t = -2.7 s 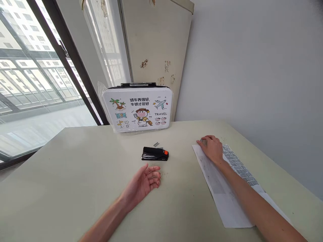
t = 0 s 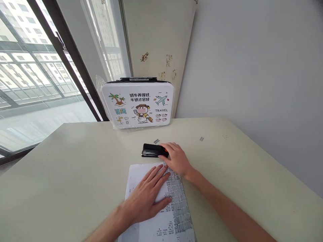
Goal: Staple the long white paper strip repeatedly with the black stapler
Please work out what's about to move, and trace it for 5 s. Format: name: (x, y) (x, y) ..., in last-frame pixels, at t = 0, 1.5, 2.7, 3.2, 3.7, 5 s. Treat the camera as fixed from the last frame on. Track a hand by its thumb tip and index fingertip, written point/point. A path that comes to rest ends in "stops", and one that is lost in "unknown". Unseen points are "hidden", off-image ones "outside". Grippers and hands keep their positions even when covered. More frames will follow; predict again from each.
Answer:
long white printed paper: (156, 205) (146, 199) stops
black stapler with orange button: (155, 151) (193, 168) stops
small silver staple strip: hidden (165, 151) (162, 168) (155, 162) (161, 164) (172, 168)
left hand: (171, 201)/(173, 175) (165, 149)/(168, 150) (168, 171)/(167, 169) (154, 163)/(157, 155) (160, 162)/(163, 155) (164, 163)/(166, 164)
right hand: (161, 154)/(158, 146) (202, 161)/(195, 163) (197, 170)/(195, 167) (197, 170)/(195, 167) (196, 170)/(194, 160) (177, 168)/(175, 168)

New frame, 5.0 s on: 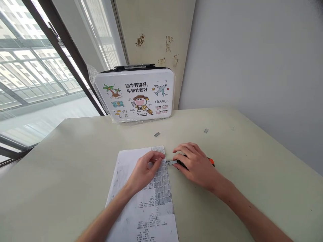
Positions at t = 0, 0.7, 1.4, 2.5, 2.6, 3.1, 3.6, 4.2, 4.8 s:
long white printed paper: (143, 194) (143, 194) (143, 194) (141, 201) (142, 203) (145, 210) (149, 210) (149, 205) (149, 205)
black stapler with orange button: (194, 162) (193, 163) (195, 163) (197, 181) (198, 193) (201, 201) (198, 204) (191, 203) (192, 202)
small silver staple strip: (171, 162) (173, 163) (174, 170) hidden hidden hidden hidden hidden hidden
left hand: (163, 157)/(165, 158) (162, 159)/(165, 160) (170, 173)/(170, 173) outside/(162, 212) unknown
right hand: (176, 162)/(175, 163) (177, 163)/(176, 163) (211, 140)/(198, 149) (198, 183)/(194, 177) (200, 196)/(195, 189) (201, 205)/(197, 197) (190, 180)/(182, 172) (176, 186)/(171, 174) (179, 182)/(172, 173)

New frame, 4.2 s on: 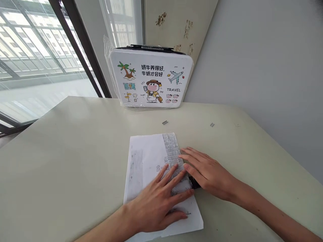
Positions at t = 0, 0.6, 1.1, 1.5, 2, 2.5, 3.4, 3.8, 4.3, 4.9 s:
long white printed paper: (158, 180) (159, 181) (159, 181) (159, 181) (159, 181) (157, 181) (213, 172) (241, 169) stops
black stapler with orange button: (198, 182) (198, 181) (197, 181) (197, 181) (203, 179) (199, 180) (246, 162) (246, 152) (181, 142) (180, 143)
right hand: (185, 166)/(179, 157) (187, 163)/(178, 157) (186, 165)/(177, 158) (186, 166)/(177, 158) (183, 167)/(174, 155) (194, 164)/(181, 156) (246, 164)/(245, 161) (249, 153)/(246, 153) (179, 144)/(179, 141) (191, 137)/(180, 139)

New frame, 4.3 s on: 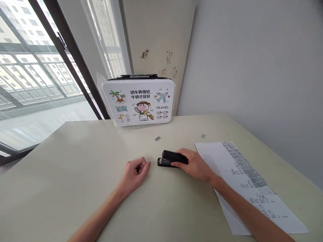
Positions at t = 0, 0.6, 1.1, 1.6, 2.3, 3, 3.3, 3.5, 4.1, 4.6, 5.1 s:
black stapler with orange button: (173, 159) (172, 162) (172, 162) (173, 162) (171, 164) (171, 154) (159, 144) (157, 144) stops
small silver staple strip: hidden hidden hidden hidden (140, 164) (142, 167) (144, 167) (145, 168) (184, 141) (208, 138) (207, 137)
left hand: (149, 163)/(140, 173) (150, 158)/(141, 169) (134, 148)/(134, 157) (139, 150)/(147, 151) (141, 154)/(146, 155) (147, 157)/(152, 154) (140, 154)/(150, 154) (140, 154)/(151, 155) (146, 155)/(160, 159) (150, 158)/(155, 163) (150, 167)/(136, 171)
right hand: (171, 162)/(172, 158) (182, 154)/(173, 156) (182, 152)/(175, 154) (176, 165)/(171, 158) (180, 167)/(168, 165) (171, 156)/(169, 149) (160, 145)/(158, 140) (156, 147)/(153, 139) (183, 145)/(184, 141) (211, 139)/(211, 138) (227, 181)/(223, 164)

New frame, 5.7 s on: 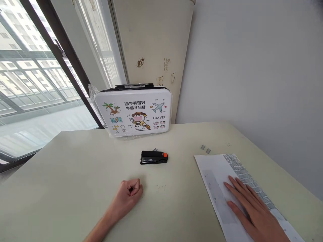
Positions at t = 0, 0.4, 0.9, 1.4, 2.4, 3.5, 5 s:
long white printed paper: (238, 196) (236, 198) (177, 209) (139, 229) (129, 217) stops
black stapler with orange button: (154, 157) (154, 157) (154, 157) (151, 158) (188, 186) (189, 186) (192, 187)
small silver staple strip: (155, 150) (155, 150) (155, 150) (155, 150) (155, 150) (155, 150) (161, 161)
left hand: (142, 189)/(130, 193) (143, 188)/(129, 194) (150, 194)/(146, 200) (151, 208)/(159, 188) (144, 190)/(150, 175) (166, 195)/(168, 177) (160, 161)/(162, 161)
right hand: (230, 206)/(226, 183) (226, 207)/(223, 183) (167, 233)/(170, 206) (155, 162)/(151, 151) (187, 190)/(182, 181) (204, 177)/(194, 175) (196, 189)/(193, 184)

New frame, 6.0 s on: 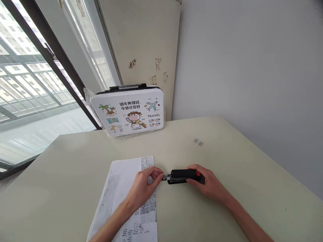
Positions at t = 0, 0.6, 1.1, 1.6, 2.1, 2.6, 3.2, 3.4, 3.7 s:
long white printed paper: (128, 200) (128, 200) (128, 200) (128, 200) (128, 200) (128, 200) (126, 209) (125, 213) (124, 219)
left hand: (163, 173)/(164, 175) (163, 174)/(162, 178) (167, 176)/(165, 176) (169, 179)/(165, 177) (171, 186)/(170, 182) (178, 181)/(172, 175) unknown

